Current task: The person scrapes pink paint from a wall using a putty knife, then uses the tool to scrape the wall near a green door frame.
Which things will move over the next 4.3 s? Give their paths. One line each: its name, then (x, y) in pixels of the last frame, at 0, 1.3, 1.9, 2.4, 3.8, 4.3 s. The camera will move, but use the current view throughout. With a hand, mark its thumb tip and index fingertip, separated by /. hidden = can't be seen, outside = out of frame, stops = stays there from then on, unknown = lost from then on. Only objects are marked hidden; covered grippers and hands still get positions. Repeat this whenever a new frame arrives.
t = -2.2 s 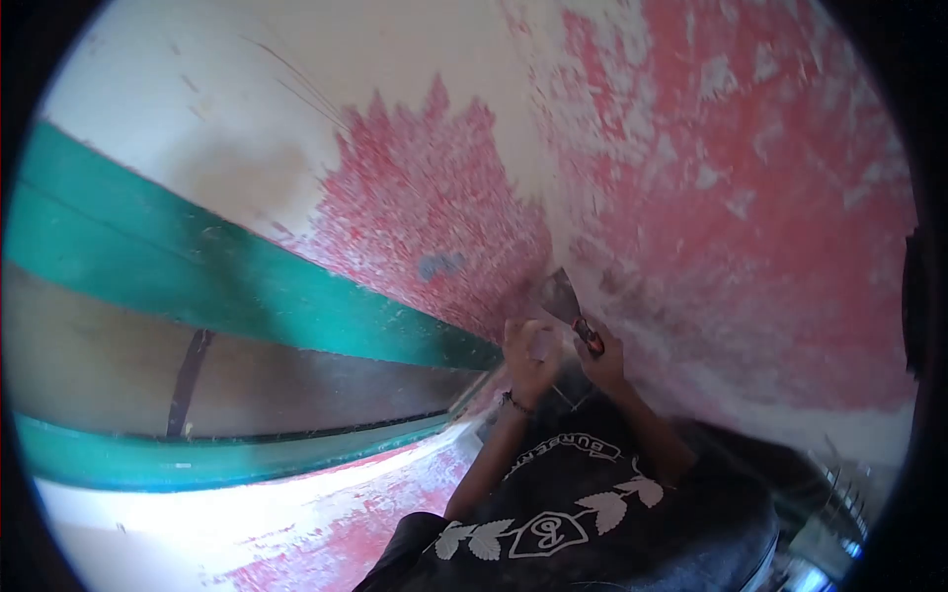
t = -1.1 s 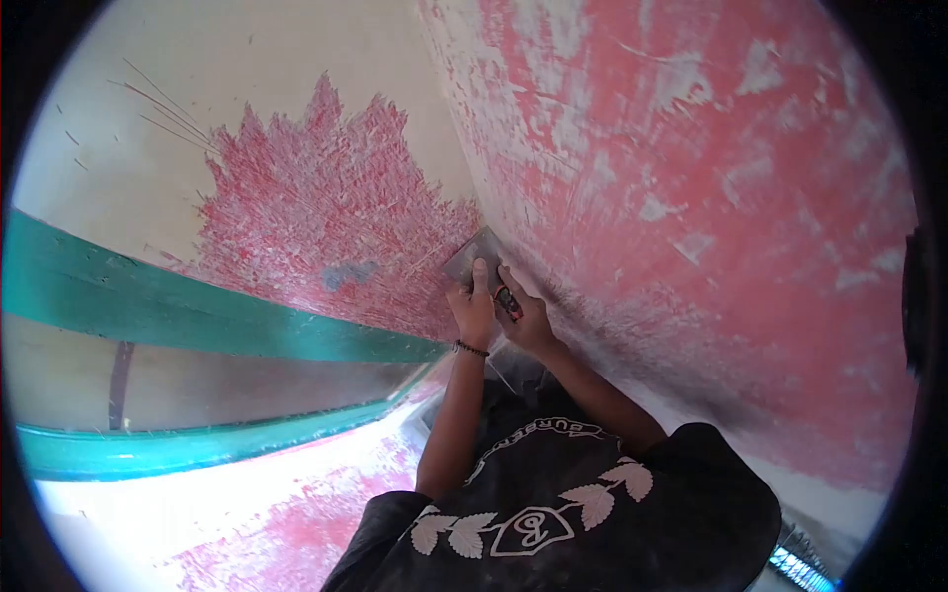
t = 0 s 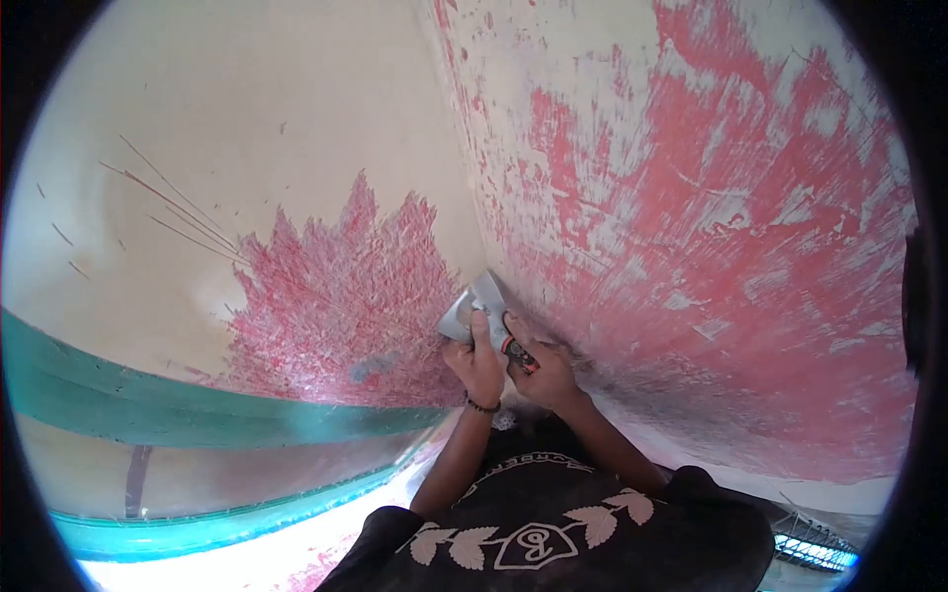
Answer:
left hand: (478, 313)/(490, 318) (474, 316)/(487, 317) (477, 309)/(488, 307) (472, 309)/(483, 303) (466, 303)/(480, 297) (466, 315)/(475, 308)

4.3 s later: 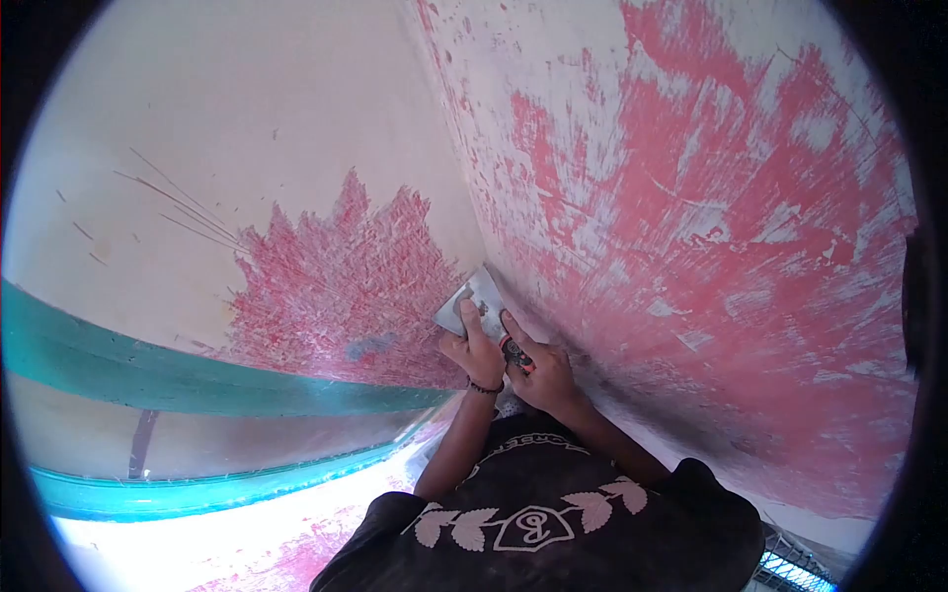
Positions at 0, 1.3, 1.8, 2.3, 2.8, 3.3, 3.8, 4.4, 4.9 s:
left hand: (465, 302)/(475, 296) (465, 295)/(476, 289) (464, 297)/(479, 290) (460, 286)/(471, 275) (464, 293)/(478, 287) (464, 291)/(475, 281) (464, 292)/(475, 284) (457, 293)/(473, 287) (456, 295)/(468, 288)

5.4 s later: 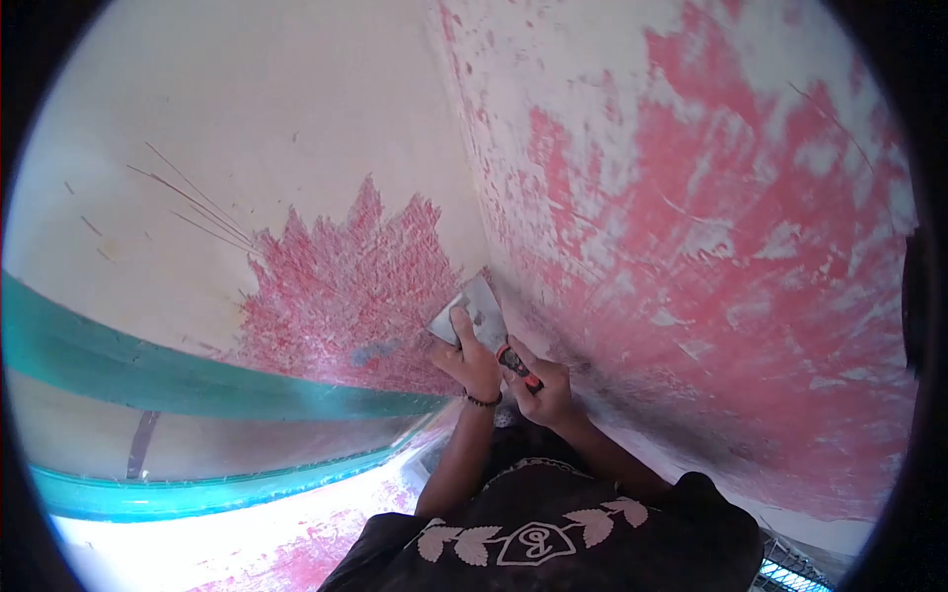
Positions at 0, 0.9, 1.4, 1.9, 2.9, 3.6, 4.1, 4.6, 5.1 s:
putty knife with black and orange handle: (487, 330) (488, 329) (489, 329) (488, 333) (486, 330) (486, 334) (484, 332) (470, 317) (483, 333)
left hand: (454, 305)/(468, 301) (455, 309)/(471, 311) (451, 310)/(468, 305) (449, 314)/(470, 313) (444, 306)/(466, 311) (477, 315)/(489, 315) (475, 319)/(482, 316) (470, 306)/(471, 303) (468, 316)/(481, 315)

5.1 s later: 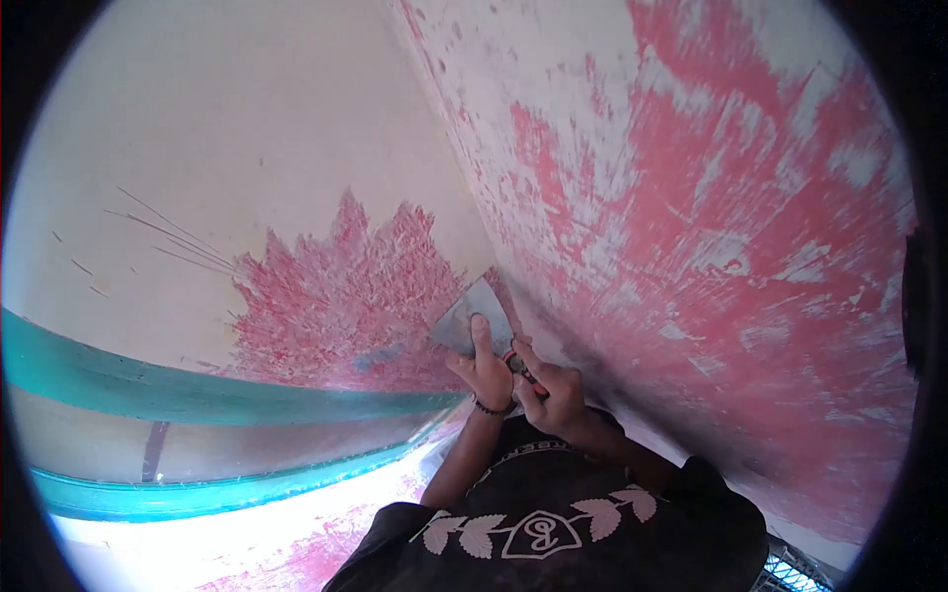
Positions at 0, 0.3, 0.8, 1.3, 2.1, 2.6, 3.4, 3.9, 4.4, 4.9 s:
putty knife with black and orange handle: (490, 336) (491, 337) (487, 338) (494, 430) (363, 559) (362, 558) (420, 502) (386, 398) (345, 365) (356, 383)
left hand: (475, 319)/(488, 317) (474, 315)/(491, 311) (474, 318)/(484, 324) (477, 412)/(482, 409) (326, 551)/(336, 550) (324, 549)/(328, 543) (369, 493)/(363, 496) (283, 484)/(278, 463) (370, 381)/(371, 355) (380, 393)/(380, 363)
right hand: (519, 377)/(519, 342) (519, 375)/(521, 338) (514, 386)/(518, 348) (521, 454)/(522, 438) (396, 564)/(387, 557) (391, 564)/(382, 556) (461, 505)/(453, 488) (447, 458)/(436, 402) (398, 437)/(386, 372) (389, 461)/(390, 388)

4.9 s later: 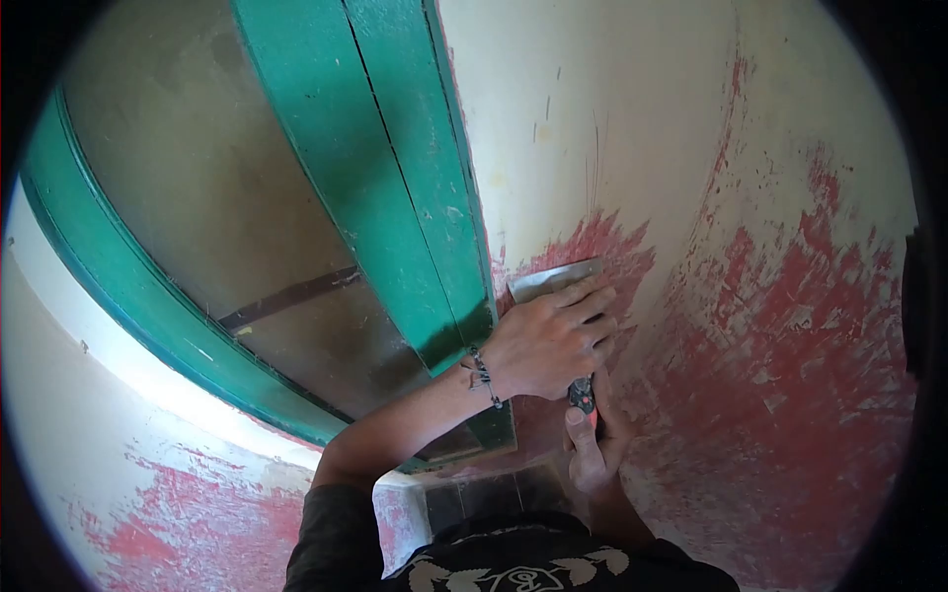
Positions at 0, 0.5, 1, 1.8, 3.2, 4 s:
putty knife with black and orange handle: (572, 340) (576, 329) (574, 333) (574, 296) (582, 307) (571, 331)
left hand: (582, 357)/(595, 334) (587, 358)/(605, 330) (579, 359)/(599, 335) (584, 334)/(603, 306) (593, 335)/(615, 309) (577, 347)/(600, 324)
right hand: (578, 406)/(593, 355) (586, 403)/(601, 346) (585, 405)/(597, 355) (588, 382)/(603, 328) (596, 385)/(612, 330) (573, 399)/(597, 345)

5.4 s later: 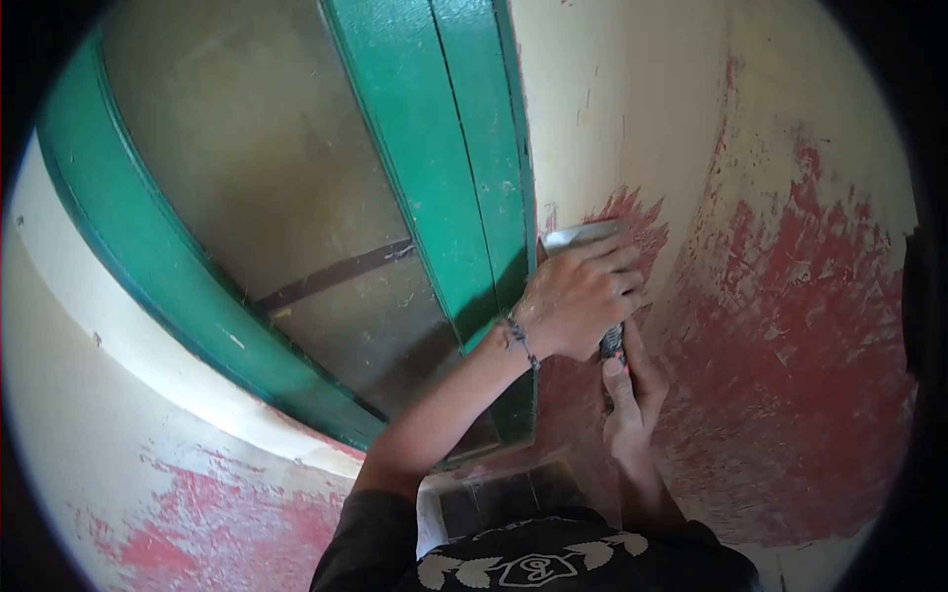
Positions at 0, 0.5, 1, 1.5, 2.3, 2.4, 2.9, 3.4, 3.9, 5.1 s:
putty knife with black and orange handle: (598, 296) (607, 275) (609, 295) (601, 269) (600, 301) (598, 295) (600, 299) (604, 305) (606, 331) (606, 452)
left hand: (607, 317)/(626, 294) (612, 293)/(629, 275) (614, 324)/(638, 294) (599, 292)/(620, 273) (600, 328)/(620, 304) (595, 321)/(619, 299) (596, 330)/(618, 307) (599, 328)/(622, 306) (629, 335)/(641, 305) (541, 525)/(538, 514)
right hand: (615, 357)/(624, 310) (625, 333)/(633, 286) (631, 354)/(639, 305) (624, 331)/(630, 284) (620, 353)/(625, 310) (616, 351)/(621, 310) (623, 354)/(623, 317) (626, 358)/(620, 324) (616, 368)/(615, 339) (609, 470)/(609, 463)

